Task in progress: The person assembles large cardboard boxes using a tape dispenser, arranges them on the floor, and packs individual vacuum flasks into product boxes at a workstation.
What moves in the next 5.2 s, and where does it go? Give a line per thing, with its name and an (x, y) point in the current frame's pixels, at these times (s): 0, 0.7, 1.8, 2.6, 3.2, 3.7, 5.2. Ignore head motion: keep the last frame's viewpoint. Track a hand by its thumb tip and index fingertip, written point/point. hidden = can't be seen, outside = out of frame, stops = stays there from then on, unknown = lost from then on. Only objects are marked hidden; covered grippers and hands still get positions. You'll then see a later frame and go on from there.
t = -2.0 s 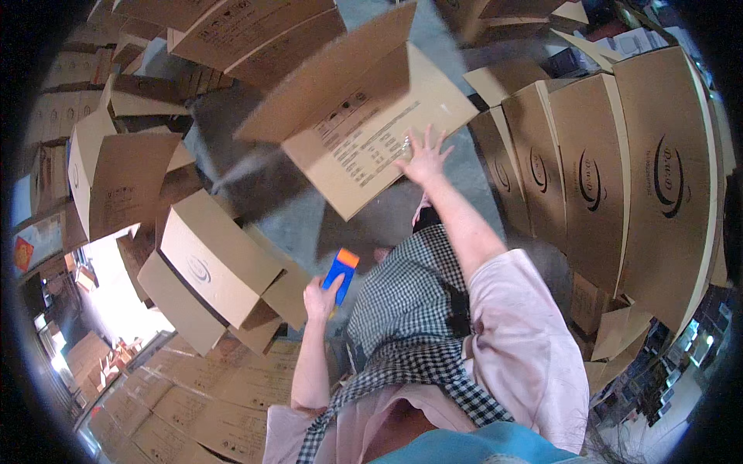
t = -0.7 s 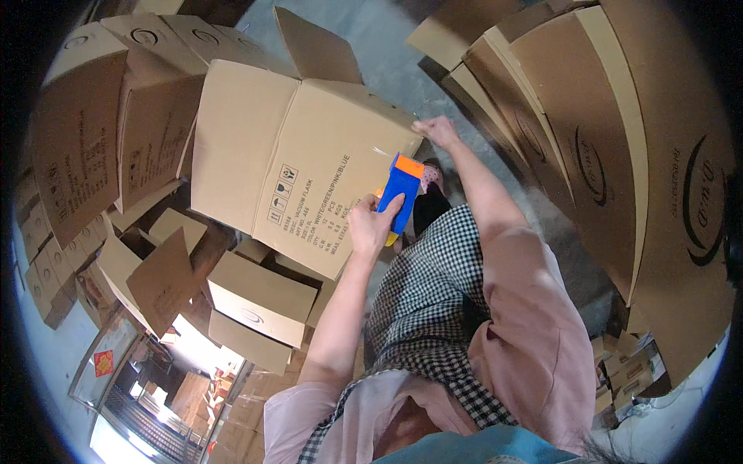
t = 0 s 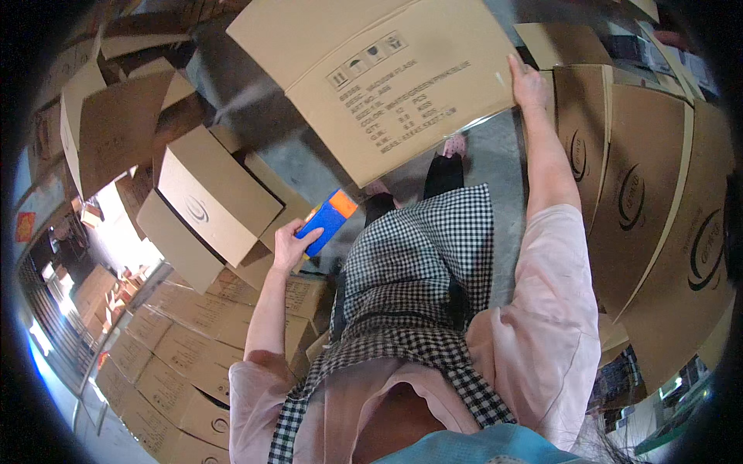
large printed cardboard carton: (389, 81) (386, 92) (386, 92) (409, 76) (398, 99) (426, 103) hidden
blue and orange tape dispenser: (326, 222) (332, 219) (328, 205) (330, 177) (298, 196) (322, 199) outside
left hand: (320, 232)/(310, 232) (328, 233)/(318, 226) (320, 215)/(317, 207) (349, 150)/(329, 150) (330, 165)/(329, 162) (349, 177)/(342, 170) unknown
right hand: (511, 57)/(525, 68) (441, 100)/(485, 96) (443, 94)/(486, 87) (532, 86)/(537, 89) (338, 172)/(368, 185) (426, 188)/(408, 173) unknown

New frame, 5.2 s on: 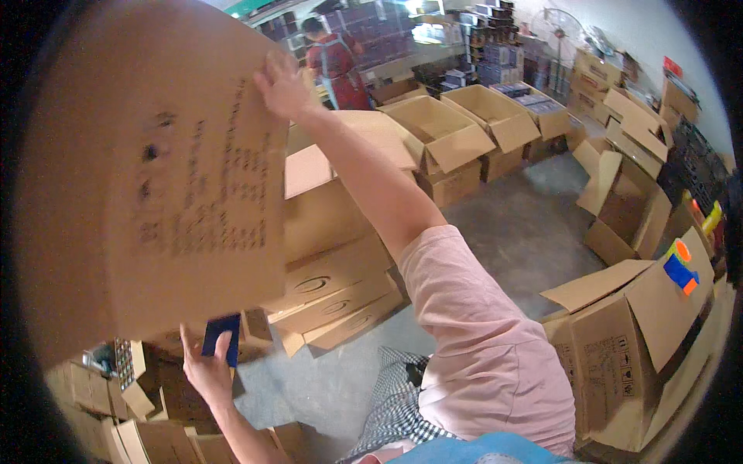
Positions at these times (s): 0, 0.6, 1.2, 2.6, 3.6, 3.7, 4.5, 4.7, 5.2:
large printed cardboard carton: (157, 186) (366, 176) (366, 176) hidden hidden hidden hidden hidden hidden
blue and orange tape dispenser: (221, 339) (399, 280) (668, 336) hidden hidden hidden hidden hidden hidden
left hand: (214, 348)/(178, 332) (404, 276)/(402, 260) (660, 343)/(671, 326) (532, 123)/(530, 118) (537, 125)/(531, 127) (543, 118)/(538, 121) (535, 84)/(534, 87) (527, 87)/(525, 90) (497, 76)/(498, 78)
right hand: (233, 95)/(251, 64) (410, 217)/(425, 182) (644, 369)/(655, 378) (582, 122)/(583, 125) (587, 117)/(589, 117) (587, 116)/(589, 118) (535, 68)/(538, 68) (512, 58)/(514, 58) (481, 62)/(481, 62)

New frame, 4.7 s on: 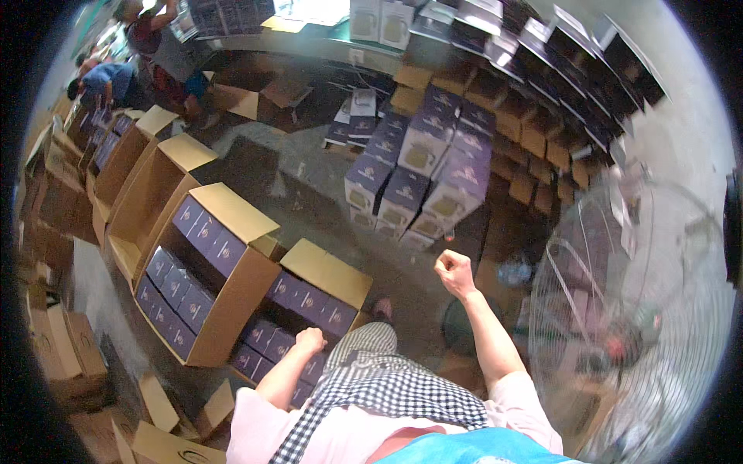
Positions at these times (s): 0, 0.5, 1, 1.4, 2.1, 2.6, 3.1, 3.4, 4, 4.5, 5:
blue vacuum flask in plastic bag: hidden hidden hidden hidden (379, 7) (352, 8) outside stops
blue vacuum flask in plastic bag: hidden hidden hidden hidden outside outside outside (384, 5) (363, 3) outside outside
left hand: (330, 342)/(319, 337) (295, 231)/(291, 237) (254, 134)/(246, 135) (324, 25)/(324, 18) (367, 7)/(367, 4) (335, 3)/(334, 2) outside (366, 2)/(367, 3) outside outside outside
right hand: (440, 261)/(445, 268) (373, 150)/(378, 147) (306, 84)/(310, 83) (324, 49)/(326, 48) outside outside outside outside outside outside outside

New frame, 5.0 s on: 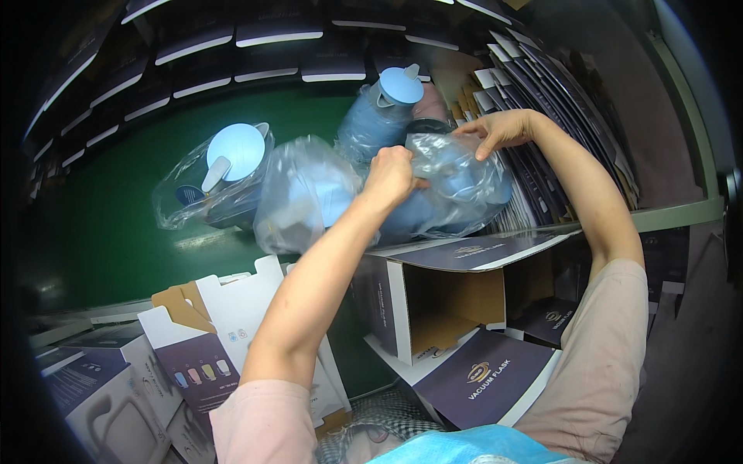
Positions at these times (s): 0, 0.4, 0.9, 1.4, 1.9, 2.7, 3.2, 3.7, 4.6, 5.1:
blue vacuum flask in plastic bag: (234, 176) (234, 176) (234, 176) (234, 176) (234, 176) (234, 176) (234, 176) (148, 302) (514, 427) (465, 370)
blue vacuum flask in plastic bag: (441, 191) (359, 84) (162, 220) (157, 274) (422, 461) (518, 310) (531, 340) stops
blue vacuum flask in plastic bag: (458, 206) (458, 206) (458, 206) (488, 207) hidden hidden (491, 180) stops
purple and white flask product box: (435, 385) (435, 385) (435, 385) (435, 385) (435, 385) (435, 385) (435, 385) (436, 353) (436, 362) (436, 367)
left hand: (413, 177)/(407, 163) (336, 113)/(325, 98) (107, 344)/(114, 307) (97, 399)/(99, 353) unknown
right hand: (475, 164)/(449, 146) (457, 195)/(442, 163) (441, 161)/(436, 145) (453, 117)/(445, 114) (662, 388)/(665, 374) (495, 365)/(505, 357) (471, 419)/(490, 405) (435, 403)/(436, 396) (433, 409)/(428, 408) (434, 406)/(430, 408)

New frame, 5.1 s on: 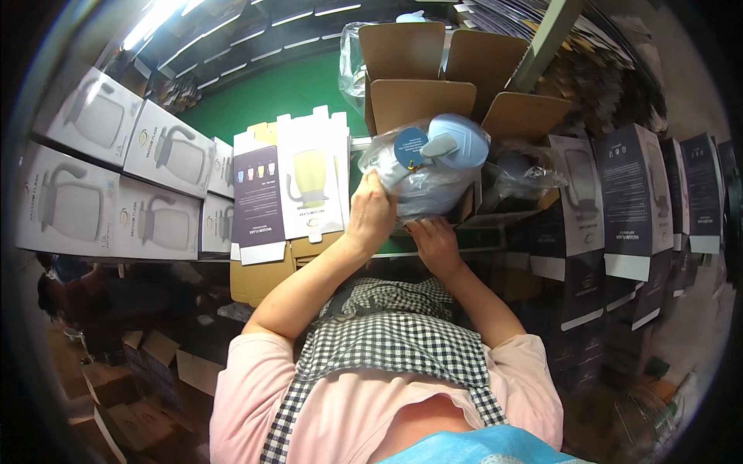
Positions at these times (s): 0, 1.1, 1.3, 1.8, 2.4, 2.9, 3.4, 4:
blue vacuum flask in plastic bag: (432, 168) (422, 165) (426, 154) (419, 178) (427, 189) (427, 189) hidden hidden
blue vacuum flask in plastic bag: (354, 72) (354, 72) (354, 72) (354, 72) (370, 65) (354, 49) (403, 111) (373, 83)
blue vacuum flask in plastic bag: (405, 27) (405, 27) (405, 27) (405, 27) (405, 27) (405, 27) (405, 27) (418, 49)
left hand: (389, 190)/(381, 174) (387, 177)/(385, 150) (386, 178)/(383, 157) (372, 177)/(373, 167) (351, 79)/(351, 80) (279, 24)/(286, 36) (384, 130)/(380, 124) (425, 64)/(399, 40)
right hand: (418, 237)/(407, 227) (419, 171)/(398, 163) (431, 155)/(407, 151) (404, 210)/(403, 209) (420, 133)/(446, 83) (420, 148)/(421, 132) (416, 163)/(414, 140) (440, 11)/(443, 10)

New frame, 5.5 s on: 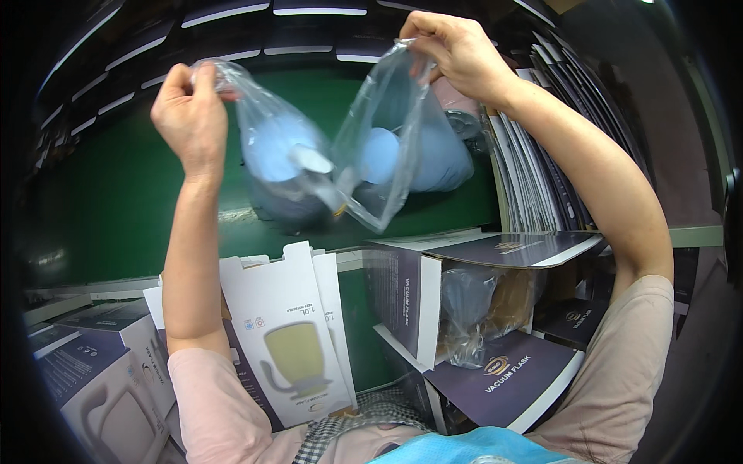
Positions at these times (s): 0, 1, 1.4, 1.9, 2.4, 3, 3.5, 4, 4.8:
blue vacuum flask in plastic bag: (412, 157) (293, 84) (322, 81) stops
blue vacuum flask in plastic bag: (284, 168) (294, 154) stops
pink vacuum flask: (457, 102) (457, 102) (457, 102) (455, 104) (455, 104) (445, 96) (449, 101) (436, 114) (459, 124)
clear plastic bag: (467, 125) (467, 125) (467, 125) (465, 132) (459, 159) (459, 159) (461, 159) (464, 174) (522, 155)
left hand: (212, 61)/(222, 76) (238, 109)/(236, 108) (399, 85)/(380, 65) (447, 114)/(448, 104) (425, 126)/(420, 123) (416, 105)/(417, 100) (419, 108)/(418, 107) (415, 131)/(404, 119) (494, 119)/(488, 103)
right hand: (408, 43)/(402, 44) (492, 124)/(490, 113) (527, 153)/(522, 149) (538, 293)/(531, 228) (554, 343)/(516, 244) (471, 167)/(464, 148) (466, 180)/(459, 151) (465, 154)/(460, 125) (573, 138)/(554, 106)

